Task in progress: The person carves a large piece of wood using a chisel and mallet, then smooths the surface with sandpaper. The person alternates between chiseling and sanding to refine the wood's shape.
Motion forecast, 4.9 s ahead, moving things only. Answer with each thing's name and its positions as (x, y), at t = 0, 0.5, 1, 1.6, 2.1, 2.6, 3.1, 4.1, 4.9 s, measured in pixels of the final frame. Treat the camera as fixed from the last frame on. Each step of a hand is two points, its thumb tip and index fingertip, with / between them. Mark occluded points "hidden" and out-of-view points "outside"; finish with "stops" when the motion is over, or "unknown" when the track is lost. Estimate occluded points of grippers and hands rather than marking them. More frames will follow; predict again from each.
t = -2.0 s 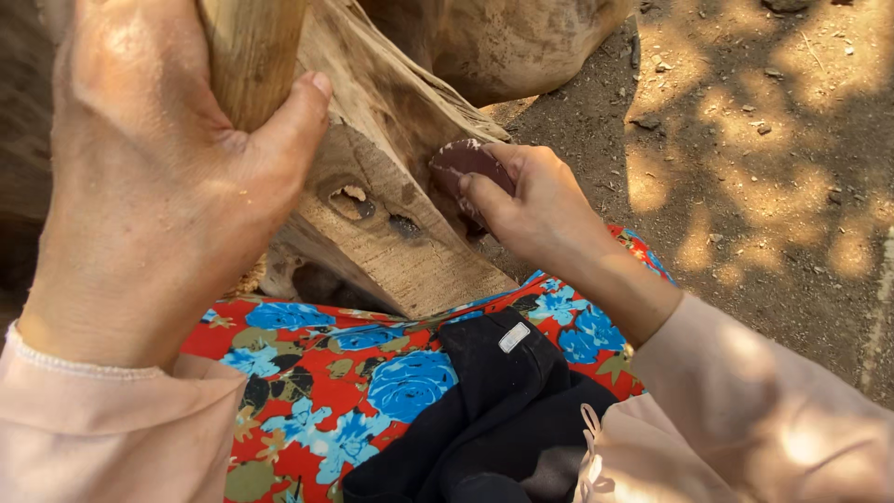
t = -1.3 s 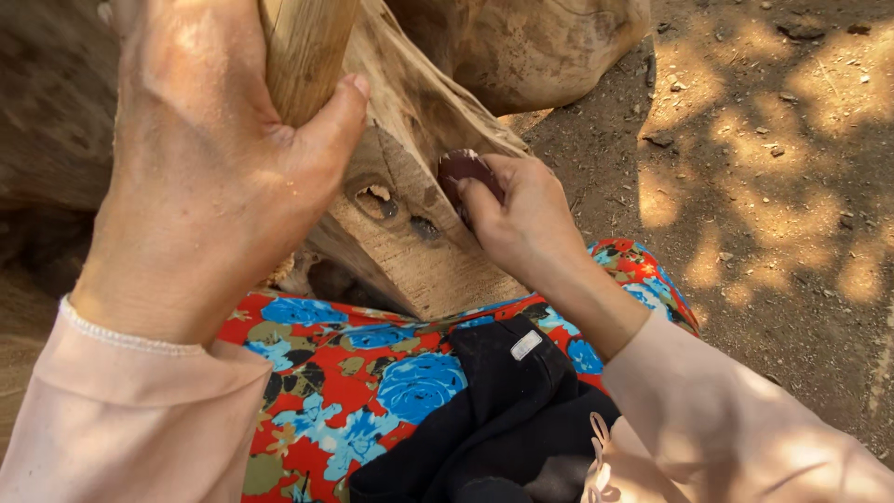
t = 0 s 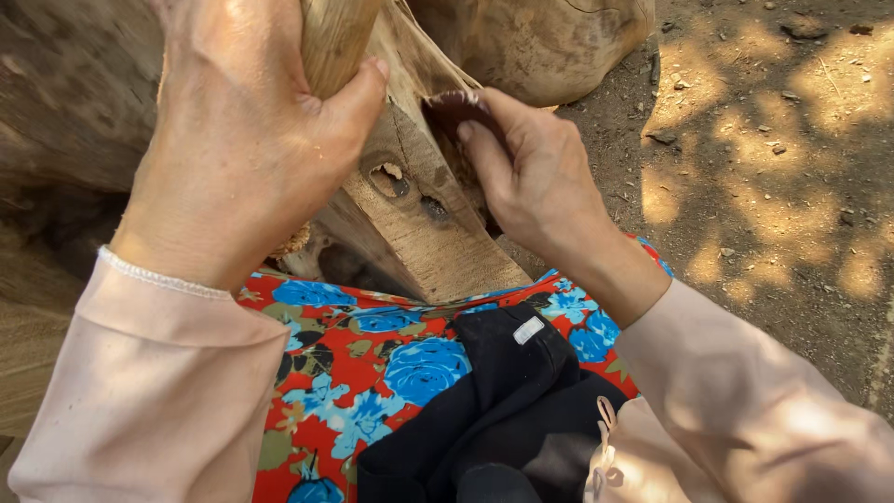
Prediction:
dark red folded sandpaper: (453, 112) (467, 161) (468, 83) (456, 107) (478, 147) (464, 49) (453, 118) (483, 193) (508, 236)
chisel with thick wooden handle: (338, 38) (357, 29) (367, 42) (377, 41) (378, 28) (391, 23) (404, 14) (391, 51) (394, 45)
left hand: (338, 93)/(310, 24) (369, 102)/outside (373, 94)/(354, 20) (386, 99)/(355, 15) (400, 94)/outside (413, 88)/outside (420, 93)/(377, 35) (400, 105)/(373, 57) (399, 103)/(372, 37)
right hand: (480, 134)/(460, 116) (471, 161)/(453, 142) (471, 118)/(455, 93) (466, 122)/(448, 99) (478, 149)/(460, 113) (481, 129)/(461, 91) (483, 153)/(471, 113) (492, 192)/(498, 197) (513, 232)/(514, 246)

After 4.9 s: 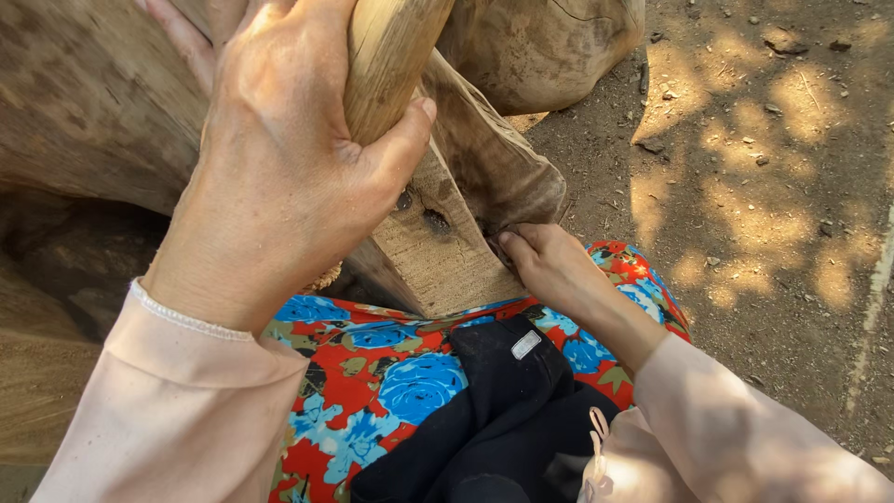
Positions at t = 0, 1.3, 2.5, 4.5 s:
dark red folded sandpaper: (500, 242) (505, 222) hidden hidden
chisel with thick wooden handle: (395, 49) (410, 54) (418, 45) (660, 309)
left hand: (398, 109)/(372, 39) (418, 108)/(381, 55) (420, 109)/(387, 25) outside/(369, 26)
right hand: (505, 238)/(506, 252) (503, 225)/(516, 225) (504, 226)/(520, 227) (664, 315)/(664, 342)

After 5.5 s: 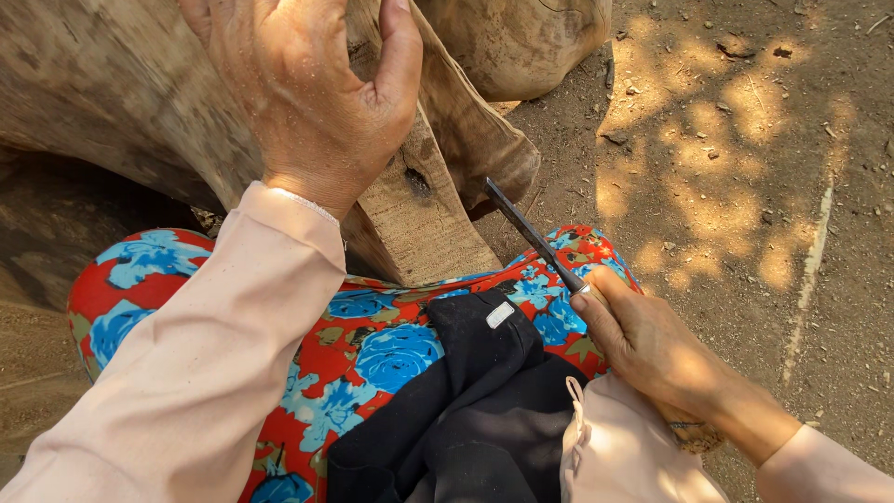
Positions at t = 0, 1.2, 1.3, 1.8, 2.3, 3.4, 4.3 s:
chisel with thick wooden handle: (580, 289) (578, 285) (583, 278) (574, 299) (563, 294) (588, 256) (550, 318)
left hand: (380, 22)/(370, 2) (378, 18)/(370, 10) (381, 16)/(373, 11) (365, 23)/outside (385, 15)/(378, 16) (378, 15)/(370, 19) (363, 17)/outside
right hand: (577, 298)/(597, 316) (567, 295)/(588, 300) (567, 285)/(587, 285) (566, 308)/(589, 301) (554, 306)/(576, 302) (575, 270)/(599, 262) (544, 334)/(570, 331)

